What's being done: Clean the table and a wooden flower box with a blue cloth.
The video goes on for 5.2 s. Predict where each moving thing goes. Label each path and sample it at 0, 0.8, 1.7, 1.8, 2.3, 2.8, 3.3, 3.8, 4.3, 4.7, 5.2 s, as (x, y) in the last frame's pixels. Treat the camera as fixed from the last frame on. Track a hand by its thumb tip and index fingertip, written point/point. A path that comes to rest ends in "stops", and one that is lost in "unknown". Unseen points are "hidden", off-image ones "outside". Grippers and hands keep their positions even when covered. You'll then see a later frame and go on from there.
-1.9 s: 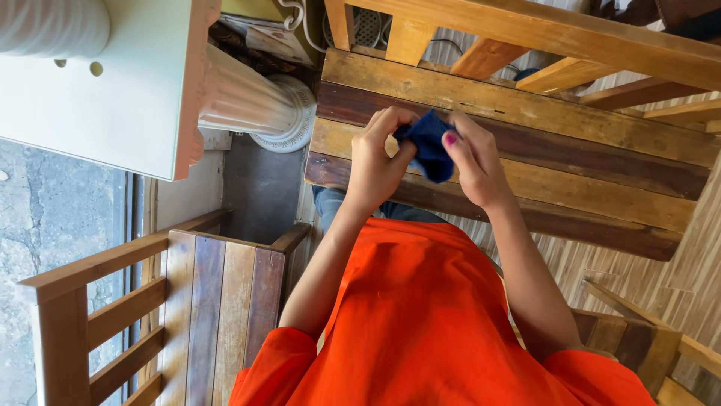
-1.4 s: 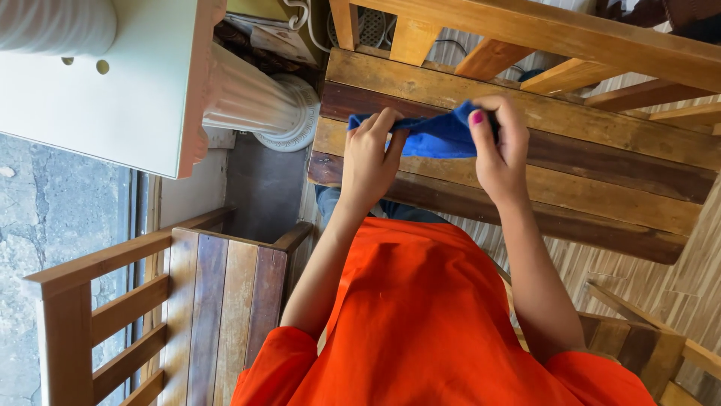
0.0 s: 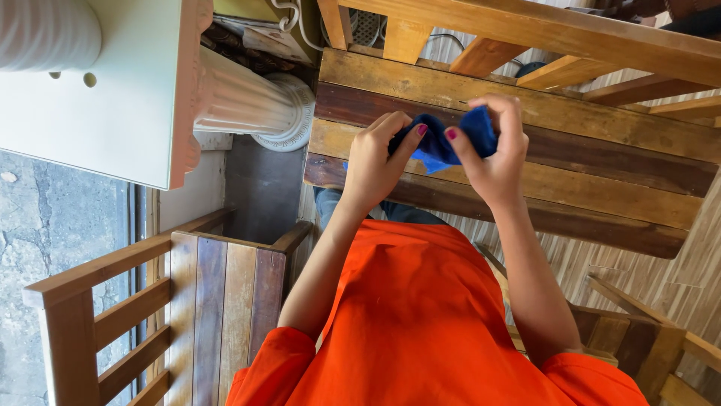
blue cloth: (442, 140) (426, 143) (414, 133) (414, 134) (412, 134) (416, 133) (424, 148) (425, 136) (430, 139) (434, 143) (425, 135)
left hand: (421, 128)/(411, 132) (393, 131)/(385, 106) (395, 104)/(398, 103) (404, 116)/(396, 105) (381, 121)/(381, 78) (411, 140)/(428, 99) (398, 153)/(433, 107) (404, 138)/(420, 115) (431, 144)/(419, 133) (388, 129)/(385, 116) (396, 128)/(416, 102)
right hand: (451, 125)/(476, 105) (439, 150)/(444, 140) (435, 160)/(425, 144) (431, 167)/(422, 151) (432, 166)/(424, 148) (434, 155)/(431, 135) (433, 147)/(447, 114) (435, 147)/(440, 124) (443, 137)/(439, 132) (492, 100)/(481, 105) (428, 154)/(421, 150)

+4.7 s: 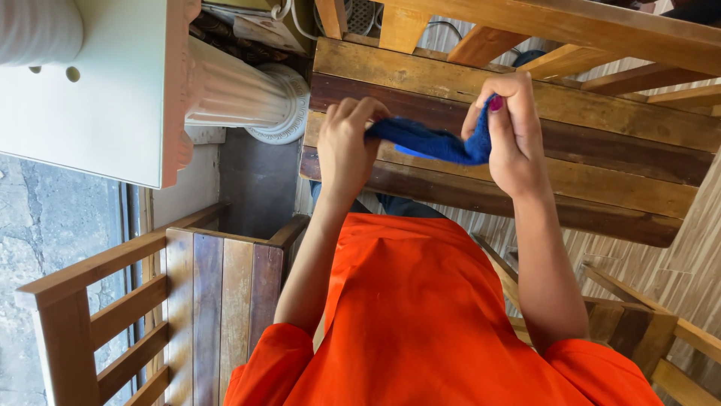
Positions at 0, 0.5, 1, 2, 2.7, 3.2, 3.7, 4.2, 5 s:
blue cloth: (434, 141) (425, 133) (418, 122) (418, 143) (420, 131) (366, 132) (301, 98) (210, 119) (241, 114)
left hand: (386, 126)/(383, 113) (395, 125)/(416, 99) (408, 120)/(413, 71) (417, 125)/(428, 117) (430, 143)/(426, 129) (386, 139)/(378, 126) (292, 95)/(290, 82) (193, 79)/(200, 91) (212, 108)/(209, 89)
right hand: (494, 97)/(483, 102) (429, 153)/(422, 150) (438, 136)/(444, 125) (434, 146)/(435, 133) (434, 137)/(441, 114) (387, 119)/(395, 106) (317, 121)/(322, 95) (243, 104)/(233, 92) (279, 116)/(258, 97)

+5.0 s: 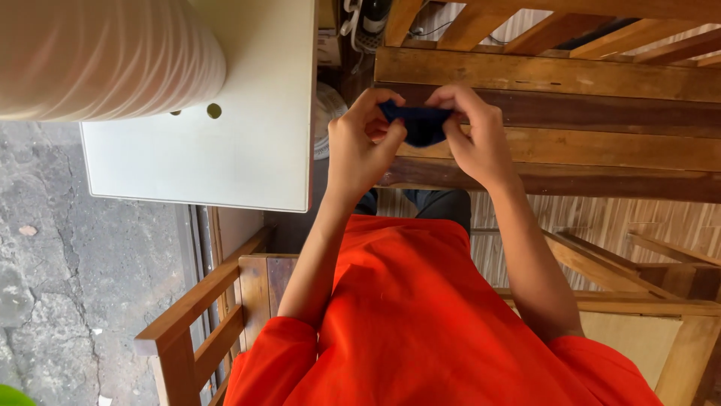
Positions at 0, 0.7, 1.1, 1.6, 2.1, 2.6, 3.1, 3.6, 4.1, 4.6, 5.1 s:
blue cloth: (419, 122) (438, 123) (389, 115) (401, 111) (404, 120) (408, 119) (408, 105) (420, 127) (414, 124) (408, 117) (429, 104)
left hand: (398, 120)/(398, 101) (411, 131)/(409, 112) (399, 119)/(393, 106) (373, 115)/(369, 106) (404, 135)/(403, 120) (388, 114)/(381, 105) (386, 114)/(378, 103) (400, 122)/(395, 106) (386, 106)/(379, 98) (386, 95)/(378, 88) (406, 129)/(384, 86)
right hand: (448, 119)/(432, 103) (484, 117)/(473, 96) (413, 137)/(411, 124) (441, 108)/(463, 112) (412, 143)/(409, 117) (428, 118)/(435, 103) (450, 103)/(441, 102) (445, 132)/(432, 125) (443, 131)/(453, 128) (415, 146)/(450, 65) (456, 104)/(474, 98)

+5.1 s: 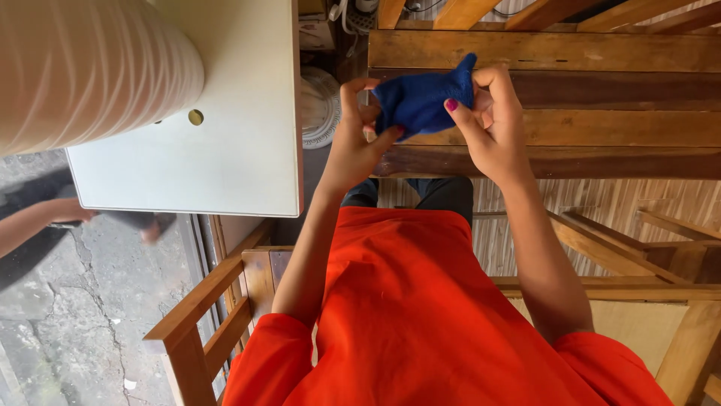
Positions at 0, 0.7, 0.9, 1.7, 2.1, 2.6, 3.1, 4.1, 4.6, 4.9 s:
blue cloth: (420, 103) (427, 107) (430, 102) (428, 107) (436, 102) (433, 114) (430, 99) (416, 96) (417, 92) (412, 101)
left hand: (398, 129)/(373, 84) (411, 132)/(387, 66) (405, 119)/(404, 87) (393, 108)/(402, 81) (400, 83)/(401, 74) (410, 96)/(379, 62) (397, 114)/(401, 81) (421, 127)/(367, 47) (407, 125)/(386, 53) (417, 133)/(396, 55)
right hand: (449, 102)/(468, 96) (445, 127)/(449, 89) (447, 113)/(455, 74) (454, 116)/(458, 98) (473, 85)/(479, 83) (470, 85)/(497, 57) (440, 118)/(446, 83) (461, 94)/(488, 44) (474, 85)/(468, 57) (441, 110)/(459, 61)

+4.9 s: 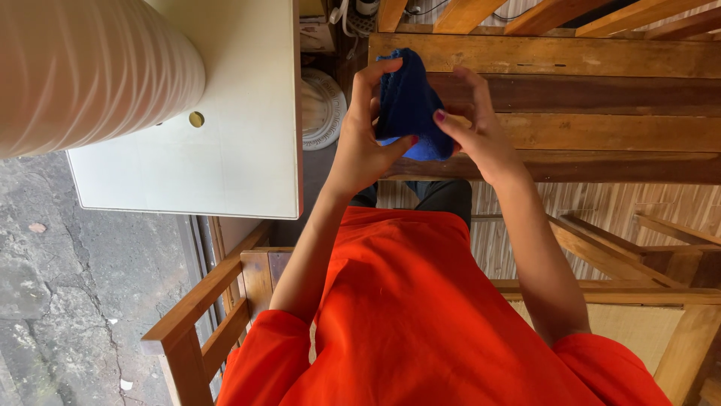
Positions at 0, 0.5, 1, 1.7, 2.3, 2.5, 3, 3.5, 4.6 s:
blue cloth: (411, 107) (418, 112) (433, 128) (422, 104) (411, 83) (411, 94) (404, 99) (416, 104) (420, 116)
left hand: (416, 139)/(395, 64) (401, 121)/(393, 90) (405, 103)/(399, 105) (398, 127)/(405, 99) (394, 114)/(403, 81) (390, 115)/(398, 78) (371, 117)/(399, 82) (383, 110)/(391, 99) (403, 112)/(394, 104)
right hand: (439, 117)/(457, 69) (436, 118)/(446, 109) (463, 88)/(461, 102) (429, 112)/(457, 88) (408, 121)/(418, 106) (426, 123)/(432, 111) (419, 133)/(409, 117) (433, 107)/(435, 94) (446, 95)/(454, 86)

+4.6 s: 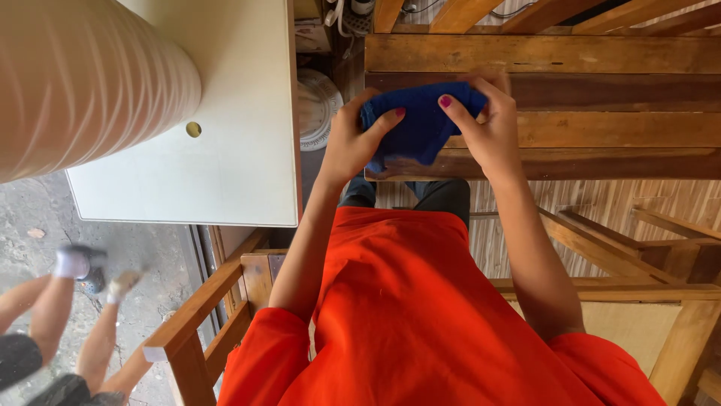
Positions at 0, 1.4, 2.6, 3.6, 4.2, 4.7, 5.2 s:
blue cloth: (417, 121) (413, 113) (410, 97) outside outside outside (284, 59)
left hand: (400, 117)/(391, 109) (410, 115)/(408, 115) (402, 140)/(381, 106) (262, 36)/(214, 2) (255, 30)/(213, 1) (257, 44)/(228, 17) (248, 40)/(226, 14)
right hand: (443, 100)/(451, 90) (428, 106)/(462, 66) (413, 80)/(402, 73) (273, 34)/outside (273, 15)/outside (278, 15)/outside (287, 85)/(263, 44)

